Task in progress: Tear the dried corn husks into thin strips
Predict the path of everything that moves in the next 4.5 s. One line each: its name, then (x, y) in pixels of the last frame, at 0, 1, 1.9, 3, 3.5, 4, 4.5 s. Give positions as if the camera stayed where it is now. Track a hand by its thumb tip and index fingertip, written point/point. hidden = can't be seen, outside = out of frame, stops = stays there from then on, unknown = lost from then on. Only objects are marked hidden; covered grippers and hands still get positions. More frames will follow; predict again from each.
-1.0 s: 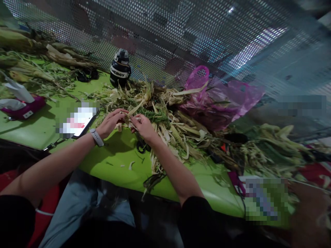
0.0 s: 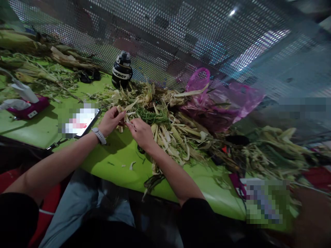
knotted pale corn husk strips: (126, 116) (134, 118) (130, 118) (133, 122) (137, 128) (137, 127) (134, 120)
left hand: (127, 113)/(124, 115) (132, 118)/(132, 118) (134, 122)/(132, 121) (135, 127)/(136, 125) (137, 135)/(137, 134) (139, 131)/(137, 135) (137, 124)/(136, 125)
right hand: (127, 124)/(129, 126) (138, 111)/(138, 113) (132, 118)/(134, 117) (133, 121)/(136, 111) (135, 118)/(136, 119) (135, 115)/(134, 117) (136, 115)/(138, 118)

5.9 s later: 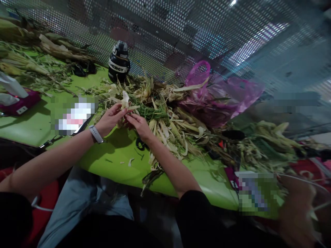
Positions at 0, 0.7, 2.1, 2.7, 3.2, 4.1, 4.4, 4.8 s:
knotted pale corn husk strips: (127, 109) (123, 109) (136, 121) (135, 117) (135, 117) (134, 117) (133, 115) (127, 110)
left hand: (129, 111)/(128, 110) (127, 108)/(128, 107) (137, 123)/(135, 123) (136, 120)/(133, 128) (137, 121)/(132, 129) (137, 122)/(135, 125) (135, 118)/(135, 120) (130, 110)/(131, 113)
right hand: (126, 117)/(124, 119) (117, 128)/(120, 132) (141, 106)/(140, 104) (135, 108)/(133, 113) (136, 107)/(136, 112) (134, 109)/(133, 113) (135, 108)/(133, 113) (135, 109)/(136, 118)

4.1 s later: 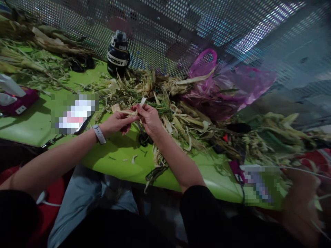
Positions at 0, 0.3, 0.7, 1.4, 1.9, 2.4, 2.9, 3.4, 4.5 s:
knotted pale corn husk strips: (136, 113) (135, 111) (129, 106) (129, 107) (134, 107) (136, 112) (135, 115) (135, 115) (126, 106)
left hand: (139, 118)/(137, 122) (137, 114)/(137, 116) (131, 106)/(132, 109) (132, 110)/(132, 107) (129, 110)/(135, 105) unknown
right hand: (135, 105)/(135, 109) (137, 104)/(134, 109) (137, 105)/(137, 114) (140, 103)/(140, 113) (143, 101)/(143, 110) (143, 100)/(144, 106) (141, 101)/(143, 110) (142, 100)/(144, 107) (130, 113)/(131, 117)

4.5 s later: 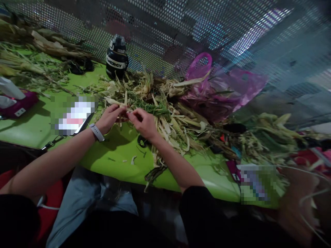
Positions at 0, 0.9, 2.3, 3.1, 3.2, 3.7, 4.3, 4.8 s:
left hand: (129, 108)/(128, 111) (131, 112)/(128, 114) (134, 114)/(131, 113) (127, 105)/(127, 105) (127, 106)/(127, 106) (128, 106)/(127, 108) (129, 106)/(127, 114) (130, 109)/(130, 110)
right hand: (129, 115)/(131, 119) (127, 121)/(130, 125) (136, 107)/(139, 117) (131, 110)/(132, 116) (131, 111)/(130, 117) (122, 121)/(126, 123) (129, 114)/(131, 122) (127, 115)/(129, 122)

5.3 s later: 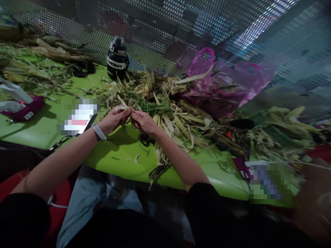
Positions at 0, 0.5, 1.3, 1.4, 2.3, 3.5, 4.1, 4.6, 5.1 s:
knotted pale corn husk strips: (128, 109) (127, 109) (127, 106) (131, 107) (132, 108) (132, 109) (136, 113) (138, 118) (141, 117)
left hand: (131, 110)/(130, 114) (133, 110)/(131, 111) (130, 108)/(133, 103) (132, 111)/(134, 101) (135, 111)/(133, 110) (134, 116)/(134, 108) (140, 118)/(141, 114) (141, 122)/(140, 119) (141, 116)/(141, 118)
right hand: (129, 112)/(133, 122) (129, 114)/(131, 121) (134, 109)/(135, 117) (138, 105)/(139, 114) (139, 109)/(140, 111) (133, 116)/(134, 122) (139, 126)/(140, 130) (143, 123)/(143, 133) (147, 122)/(147, 131)

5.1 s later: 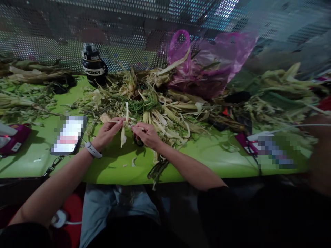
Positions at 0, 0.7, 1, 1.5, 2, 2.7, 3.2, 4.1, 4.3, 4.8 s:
knotted pale corn husk strips: (126, 123) (133, 126) (134, 124) (131, 122) (129, 124) (128, 122) (130, 119) (99, 108) (95, 103) (113, 112)
left hand: (124, 122)/(127, 124) (129, 127)/(128, 131) (129, 127)/(127, 134) (128, 126)/(129, 128) (131, 129)/(133, 128) (127, 127)/(127, 120) (123, 121)/(125, 117) (99, 106)/(102, 111) (94, 102)/(94, 107) (110, 110)/(112, 115)
right hand: (132, 127)/(136, 135) (130, 130)/(129, 125) (131, 127)/(131, 124) (137, 118)/(133, 119) (133, 127)/(129, 123) (136, 130)/(133, 129) (139, 118)/(137, 119) (144, 116)/(139, 114) (141, 118)/(139, 118) (157, 109)/(158, 112)

